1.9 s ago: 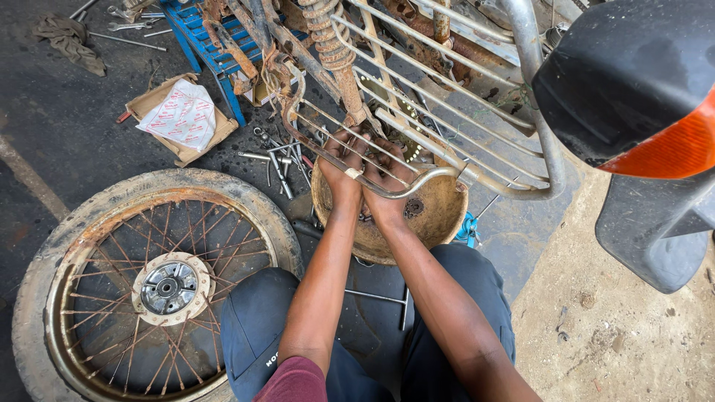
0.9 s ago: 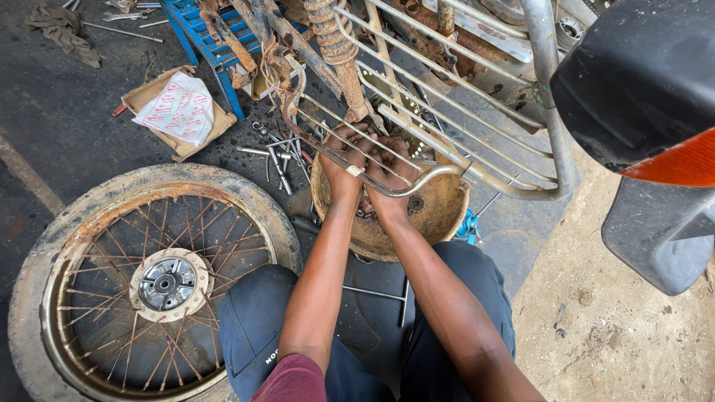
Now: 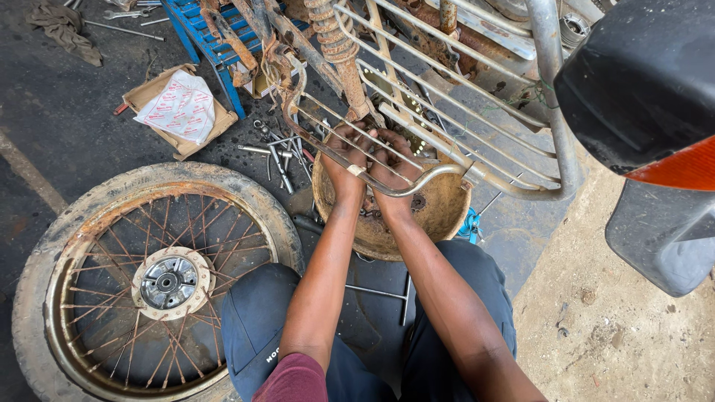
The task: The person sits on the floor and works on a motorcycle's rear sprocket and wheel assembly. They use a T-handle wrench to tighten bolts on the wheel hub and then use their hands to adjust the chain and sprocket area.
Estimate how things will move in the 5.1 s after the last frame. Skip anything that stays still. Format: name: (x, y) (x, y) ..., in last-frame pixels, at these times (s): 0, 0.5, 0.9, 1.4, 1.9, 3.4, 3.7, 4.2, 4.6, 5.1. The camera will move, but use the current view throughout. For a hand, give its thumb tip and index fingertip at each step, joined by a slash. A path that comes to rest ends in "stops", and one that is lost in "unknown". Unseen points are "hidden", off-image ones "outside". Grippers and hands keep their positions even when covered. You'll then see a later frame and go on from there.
left hand: (372, 136)/(362, 128) (367, 133)/(361, 131) (362, 125)/(357, 127) (365, 123)/(361, 127) (365, 125)/(362, 131) (366, 127)/(360, 126) (367, 131)/(362, 126) (358, 133)/(360, 128) (371, 128)/(367, 134) (367, 126)/(371, 132)
right hand: (381, 151)/(383, 132) (370, 156)/(377, 131) (361, 158)/(374, 137) (359, 158)/(371, 131) (349, 157)/(368, 132) (359, 158)/(375, 129) (366, 161)/(382, 131) (351, 156)/(370, 124) (367, 164)/(375, 138) (378, 162)/(389, 133)

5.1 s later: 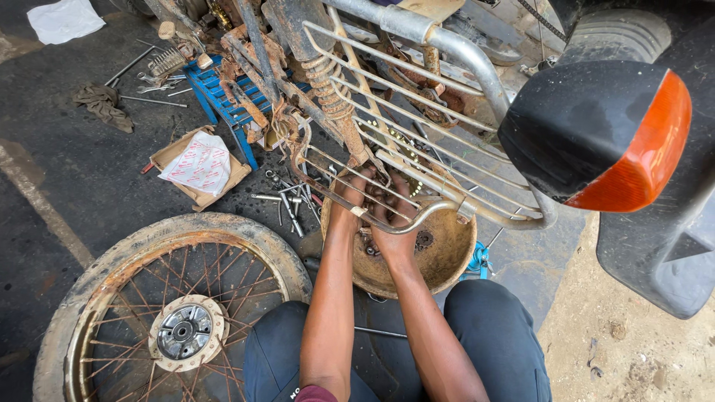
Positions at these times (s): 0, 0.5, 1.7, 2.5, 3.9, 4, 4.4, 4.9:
small metal nut: hidden hidden (335, 252) (345, 240) hidden hidden hidden hidden
left hand: (370, 171)/(375, 177) (365, 176)/(366, 181) (332, 252)/(330, 242) (335, 241)/(333, 235) (330, 228)/(330, 221) (328, 228)/(328, 221) (319, 229)/(320, 222) (318, 230)/(319, 224)
right hand: (382, 204)/(390, 177) (373, 201)/(383, 168) (344, 250)/(335, 242) (353, 240)/(350, 231) (501, 297)/(494, 228) (496, 288)/(490, 221) (478, 280)/(473, 216) (453, 258)/(448, 200)

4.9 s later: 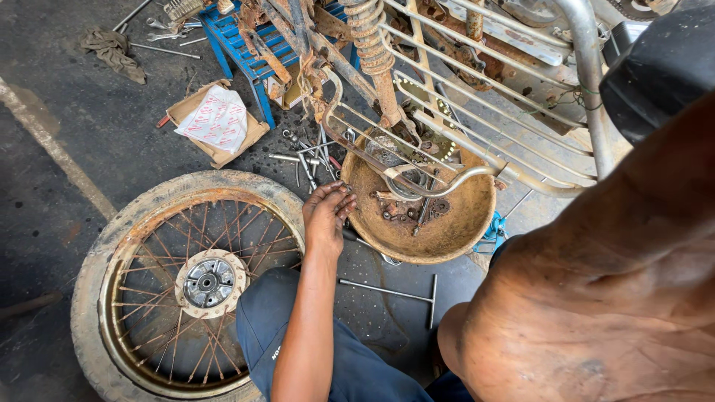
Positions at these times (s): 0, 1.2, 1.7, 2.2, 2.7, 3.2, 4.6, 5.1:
left hand: (340, 191)/(341, 185) (339, 191)/(340, 186) (335, 194)/(335, 186) (357, 181)/(352, 169) (399, 141)/(390, 133) stops
right hand: (556, 215)/(557, 154) (553, 220)/(547, 160) (590, 252)/(577, 187) (528, 322)/(519, 280) (440, 164)/(464, 148) (447, 130)/(454, 109) (413, 159)/(408, 135) (416, 159)/(407, 135)

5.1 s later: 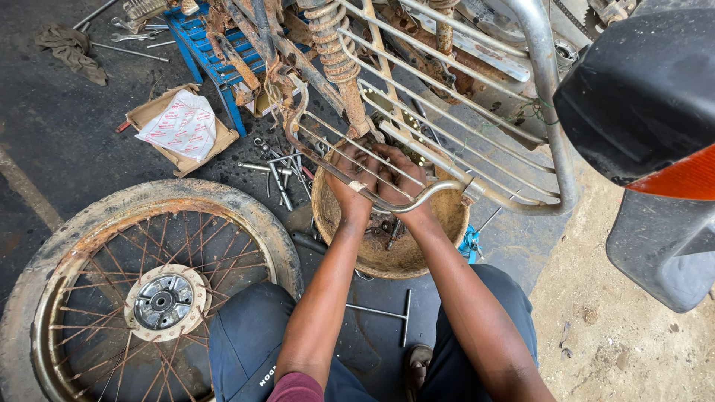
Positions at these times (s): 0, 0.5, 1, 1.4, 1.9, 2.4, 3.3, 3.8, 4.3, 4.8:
toothed rear sprocket with hub: (389, 137) (381, 134) (376, 130) (380, 131) (381, 131) (381, 137) stops
left hand: (372, 156)/(363, 142) (372, 154)/(364, 143) (373, 150)/(367, 146) (373, 156)/(365, 144) (373, 155)/(366, 146) (370, 156)/(366, 144) (374, 155)/(367, 148) (371, 148)/(365, 152) (372, 144)/(370, 158) (364, 148)/(364, 151)
right hand: (386, 170)/(378, 146) (388, 171)/(379, 146) (389, 166)/(381, 144) (390, 169)/(380, 147) (390, 168)/(380, 146) (389, 170)/(383, 149) (391, 169)/(386, 149) (403, 160)/(403, 151) (418, 149)/(423, 139) (413, 150)/(422, 140)

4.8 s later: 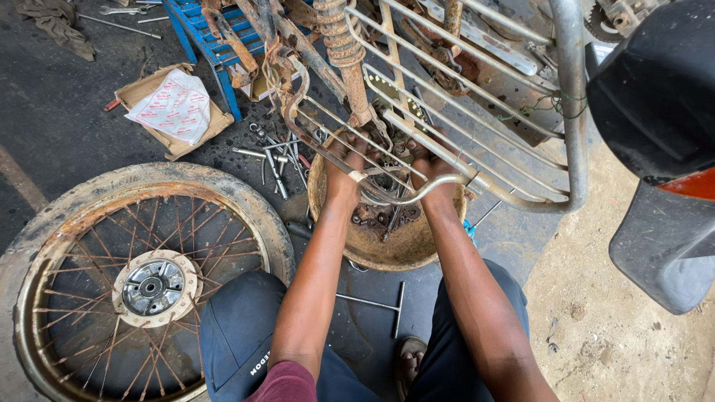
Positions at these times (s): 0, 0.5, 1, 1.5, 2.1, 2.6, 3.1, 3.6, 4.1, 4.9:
left hand: (363, 137)/(363, 140) (367, 140)/(358, 137) (370, 144)/(360, 130) (375, 140)/(366, 136) (373, 145)/(371, 134) (371, 141)/(364, 137) (376, 142)/(365, 136) (361, 148)/(353, 132) (370, 147)/(353, 130) (363, 141)/(359, 130)
right hand: (413, 141)/(423, 131) (412, 139)/(419, 132) (412, 140)/(419, 133) (413, 139)/(419, 133) (415, 137)/(424, 126) (397, 151)/(397, 142) (403, 147)/(407, 134) (413, 144)/(418, 130) stops

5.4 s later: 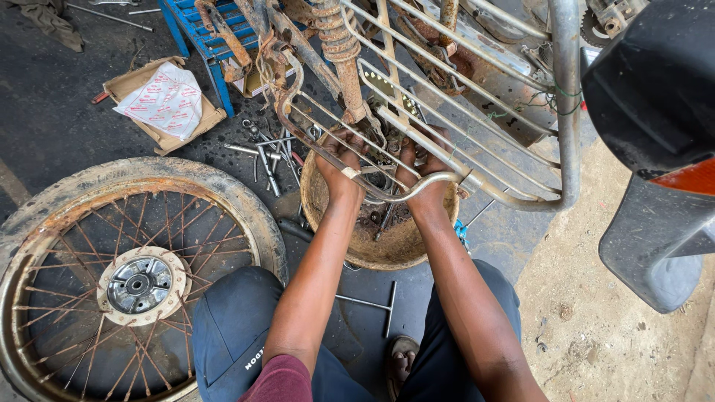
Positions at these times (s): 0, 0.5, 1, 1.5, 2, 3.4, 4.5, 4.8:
toothed rear sprocket with hub: (380, 123) (381, 123) (381, 125) (380, 125) (381, 125) (383, 125) (381, 137) (381, 124)
right hand: (408, 139)/(413, 128) (409, 138)/(414, 125) (410, 138)/(414, 127) (409, 137)/(414, 127) (409, 137)/(413, 125) (408, 138)/(414, 127) (375, 147)/(369, 126) (372, 148)/(368, 129)

